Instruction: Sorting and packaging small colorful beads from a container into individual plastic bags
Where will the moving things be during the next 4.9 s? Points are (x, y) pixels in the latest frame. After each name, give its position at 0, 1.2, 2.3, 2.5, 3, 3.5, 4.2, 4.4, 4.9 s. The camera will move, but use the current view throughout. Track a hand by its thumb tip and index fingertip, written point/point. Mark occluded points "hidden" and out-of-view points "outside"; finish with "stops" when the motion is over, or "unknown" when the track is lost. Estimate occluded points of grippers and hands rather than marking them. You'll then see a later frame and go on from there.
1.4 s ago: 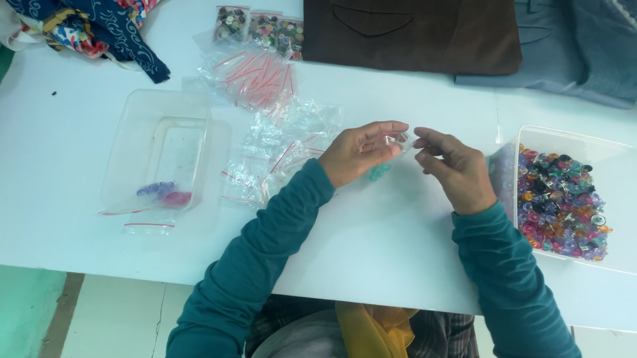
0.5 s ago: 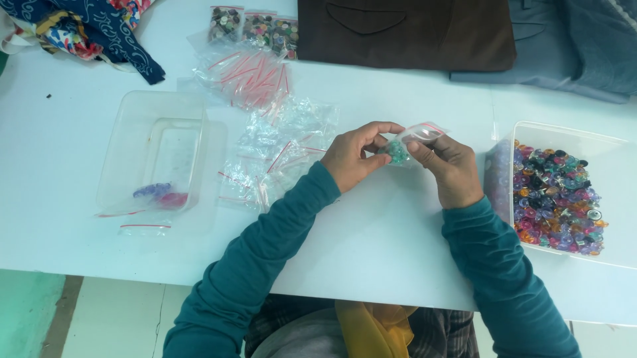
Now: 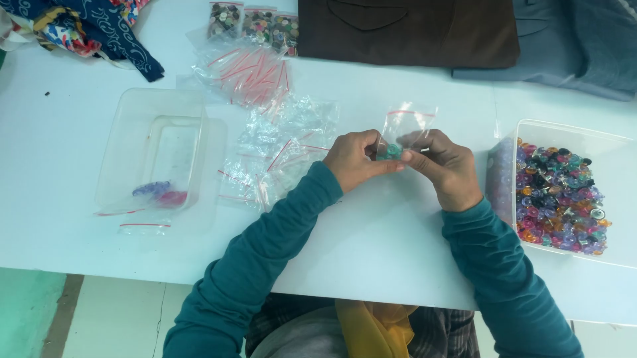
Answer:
small zip bag of green beads: (404, 135) (414, 147) (413, 147) (409, 144) (405, 136) (408, 138) (399, 144) (407, 138) (408, 140)
left hand: (400, 169)/(386, 159) (396, 151)/(392, 151) (397, 155)/(395, 151) (396, 151)/(390, 152) (396, 148)/(392, 146) (393, 149)/(391, 153) (388, 161)/(380, 154) (394, 163)/(391, 149) (398, 170)/(393, 158)
right hand: (398, 151)/(402, 143) (397, 149)/(400, 151) (402, 146)/(406, 140) (399, 151)/(402, 149) (404, 147)/(405, 150) (407, 145)/(408, 149) (406, 144)/(405, 147) (413, 140)/(410, 144) (401, 148)/(406, 147)

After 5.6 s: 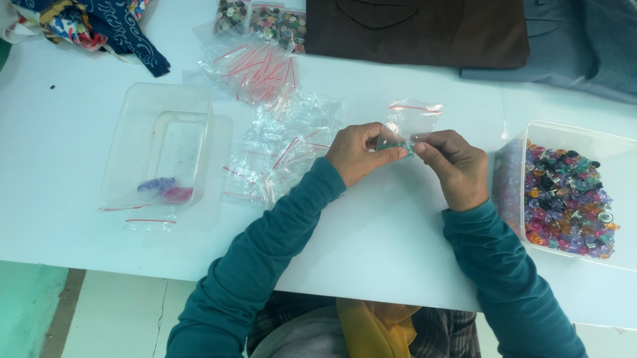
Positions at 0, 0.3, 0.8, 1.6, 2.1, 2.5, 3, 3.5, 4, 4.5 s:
small zip bag of green beads: (408, 130) (404, 132) (404, 135) (413, 146) (423, 157) (424, 155) (420, 138) (423, 142) (425, 142) (417, 146)
left hand: (403, 155)/(397, 146) (408, 150)/(404, 147) (405, 149)/(400, 150) (417, 165)/(407, 164) (418, 178)/(413, 173) (418, 162)/(416, 159) (411, 141)/(413, 136) (416, 146)/(416, 141) (420, 152)/(423, 145) (413, 142)/(411, 139)
right hand: (413, 141)/(416, 138) (415, 144)/(415, 145) (408, 147)/(412, 140) (412, 146)/(416, 142) (406, 154)/(412, 153) (413, 149)/(420, 149) (404, 147)/(410, 141) (425, 138)/(431, 140) (437, 135)/(441, 138) (427, 141)/(431, 143)

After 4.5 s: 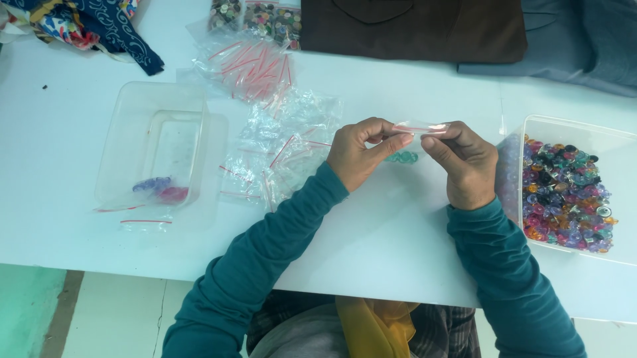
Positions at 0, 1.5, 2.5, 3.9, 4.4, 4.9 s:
small zip bag of green beads: (414, 141) (410, 152) (408, 158) (162, 160) (160, 177) (165, 184)
left hand: (410, 138)/(407, 135) (412, 143)/(409, 141) (412, 142)/(409, 142) (59, 196)/(52, 153) (118, 214)/(120, 206) (73, 221)/(80, 200)
right hand: (424, 136)/(429, 138) (423, 139)/(425, 141) (375, 172)/(380, 165) (128, 168)/(136, 165) (135, 179)/(144, 173) (161, 206)/(143, 185)

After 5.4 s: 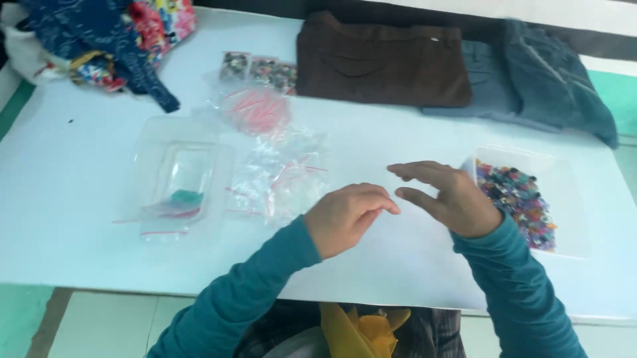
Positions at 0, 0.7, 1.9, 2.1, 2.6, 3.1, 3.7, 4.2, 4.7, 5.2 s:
purple button bead: hidden hidden hidden hidden (434, 173) (380, 178) stops
purple button bead: hidden hidden hidden hidden (474, 172) (390, 176) stops
left hand: (382, 210)/(400, 209) (490, 202)/(482, 180) (504, 188)/(503, 185) (508, 187)/(506, 185) (436, 176)/(429, 170) (380, 182)/(375, 177) (432, 169)/(434, 159) (506, 189)/(499, 191) (509, 187)/(504, 187) (415, 191)/(406, 185)
right hand: (397, 193)/(389, 170) (504, 217)/(495, 176) (518, 206)/(515, 196) (526, 208)/(521, 197) (470, 178)/(473, 166) (394, 180)/(390, 172) (452, 181)/(449, 172) (522, 185)/(522, 176) (521, 187)/(519, 176) (464, 183)/(469, 173)

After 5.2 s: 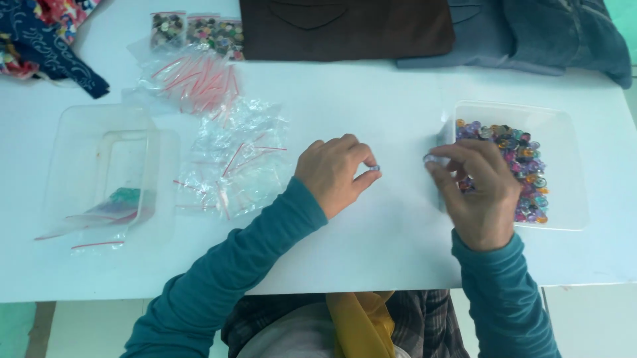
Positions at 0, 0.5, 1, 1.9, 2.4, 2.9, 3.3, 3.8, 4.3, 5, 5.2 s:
purple button bead: (376, 168) (344, 175) stops
purple button bead: (429, 159) (362, 174) (358, 172) stops
purple button bead: hidden hidden hidden hidden hidden (369, 176) (342, 193) stops
purple button bead: hidden hidden hidden hidden hidden (423, 189) (360, 192) stops
left hand: (378, 173)/(368, 167) (344, 180)/(339, 172) (346, 180)/(342, 165) (470, 159)/(468, 161) (473, 153)/(470, 159) (370, 182)/(366, 174) (342, 198)/(339, 191) (349, 191)/(344, 178) (463, 180)/(458, 180) (471, 178)/(474, 168) (469, 168)/(470, 160)
right hand: (432, 164)/(438, 151) (361, 179)/(361, 170) (358, 178)/(359, 167) (494, 174)/(492, 164) (497, 166)/(497, 155) (425, 191)/(426, 177) (363, 194)/(359, 187) (367, 193)/(363, 184) (485, 183)/(489, 172) (475, 186)/(479, 178) (484, 178)/(487, 170)

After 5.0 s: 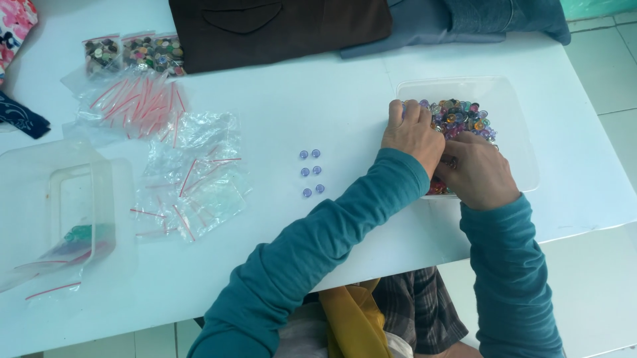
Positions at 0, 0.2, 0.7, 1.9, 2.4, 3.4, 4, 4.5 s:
purple button bead: hidden hidden (322, 184) (307, 207) (302, 206) stops
purple button bead: hidden hidden (368, 191) (319, 204) stops
purple button bead: hidden hidden hidden hidden hidden (407, 162) (295, 228) (301, 225)
purple button bead: hidden hidden hidden hidden hidden (438, 165) (310, 225) (308, 225)
left hand: (426, 156)/(428, 146) (419, 147)/(419, 139) (317, 191)/(311, 184) (313, 205)/(313, 194) (430, 151)/(435, 143) (412, 167)/(397, 156) (297, 234)/(291, 225) (304, 231)/(296, 221)
right hand: (431, 163)/(435, 154) (437, 154)/(439, 146) (366, 201)/(368, 184) (333, 207)/(327, 196) (464, 167)/(469, 155) (440, 164)/(441, 156) (312, 227)/(308, 223) (310, 229)/(309, 222)

